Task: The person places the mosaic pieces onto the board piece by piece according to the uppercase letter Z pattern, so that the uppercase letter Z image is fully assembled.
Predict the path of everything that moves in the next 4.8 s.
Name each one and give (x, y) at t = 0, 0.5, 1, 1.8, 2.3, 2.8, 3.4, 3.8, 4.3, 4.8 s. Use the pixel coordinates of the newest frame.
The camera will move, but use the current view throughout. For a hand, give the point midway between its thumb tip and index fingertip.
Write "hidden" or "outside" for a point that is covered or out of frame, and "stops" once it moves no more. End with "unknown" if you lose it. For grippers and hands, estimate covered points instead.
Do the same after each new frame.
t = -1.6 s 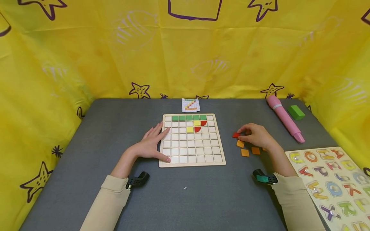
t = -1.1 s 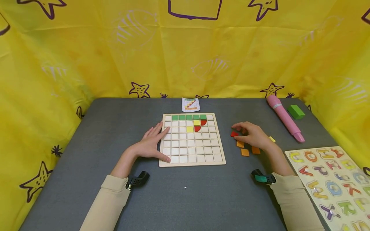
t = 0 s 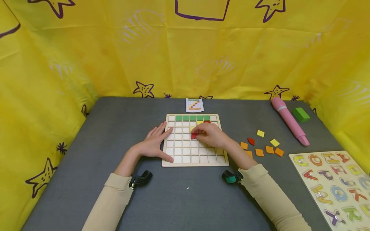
yellow square tile: (261, 133) (261, 133) (255, 132) (248, 129) (237, 129) (207, 132) (186, 136) stops
right hand: (192, 136) (196, 133) (234, 126) (247, 130) (237, 129) (207, 133) (186, 138) (186, 137) (201, 136) (240, 137)

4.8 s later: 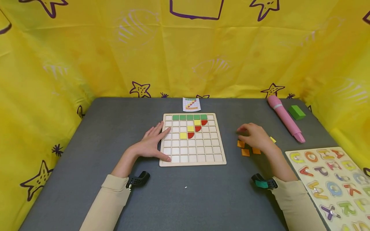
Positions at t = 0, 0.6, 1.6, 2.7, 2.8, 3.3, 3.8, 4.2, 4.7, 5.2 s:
red quarter-circle tile: (246, 136) (245, 133) (231, 134) (185, 141) stops
yellow square tile: (273, 139) (273, 139) (273, 139) (273, 139) (273, 139) (273, 139) (273, 139) (266, 137) (259, 135) (249, 132)
right hand: (237, 136) (240, 136) (227, 135) (181, 144) (181, 144) (184, 141) (217, 132) (251, 132) (257, 135) (248, 133)

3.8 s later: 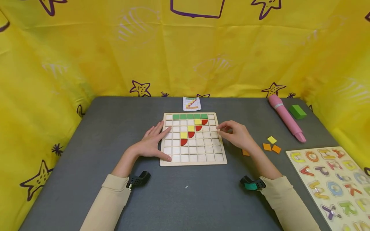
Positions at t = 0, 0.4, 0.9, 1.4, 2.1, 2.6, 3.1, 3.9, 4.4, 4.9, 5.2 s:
yellow square tile: (272, 140) (266, 138) (260, 135) (250, 131) (229, 129) (197, 136) (178, 142) stops
right hand: (217, 131) (252, 132) (258, 134) (249, 132) (228, 130) (196, 137) (177, 146) (175, 145) (186, 142) (215, 140) (235, 141)

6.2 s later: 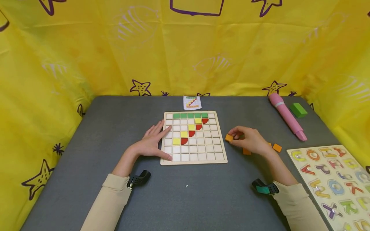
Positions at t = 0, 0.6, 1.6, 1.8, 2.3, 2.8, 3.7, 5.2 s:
orange square tile: (229, 138) (193, 146) (176, 149) stops
orange square tile: (246, 151) (246, 151) (246, 151) (246, 151) (246, 151) (246, 151) (229, 144) (185, 149)
right hand: (228, 139) (193, 149) (175, 152) (176, 152) (197, 149) (238, 150) (226, 146) (190, 149)

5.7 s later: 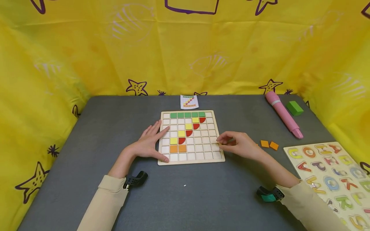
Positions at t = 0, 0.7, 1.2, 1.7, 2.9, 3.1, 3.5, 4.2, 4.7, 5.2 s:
orange square tile: (254, 147) (255, 147) (241, 144) (209, 144) (191, 148) stops
orange square tile: (265, 144) (265, 144) (265, 144) (265, 144) (265, 144) (265, 144) (265, 144) (264, 144) (255, 145) (237, 144)
right hand: (218, 146) (249, 147) (240, 145) (208, 146) (195, 149) (207, 149) (231, 147) (259, 145) (252, 146) (234, 144)

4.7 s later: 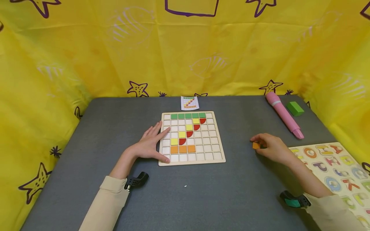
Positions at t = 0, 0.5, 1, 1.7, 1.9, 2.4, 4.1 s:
orange square tile: (256, 146) (237, 145) (208, 146) (199, 149) stops
orange square tile: (274, 146) (274, 146) (274, 146) (274, 146) (274, 146) (274, 146) (244, 146)
right hand: (252, 146) (234, 145) (205, 147) (198, 149) (198, 149) (217, 149) (243, 147)

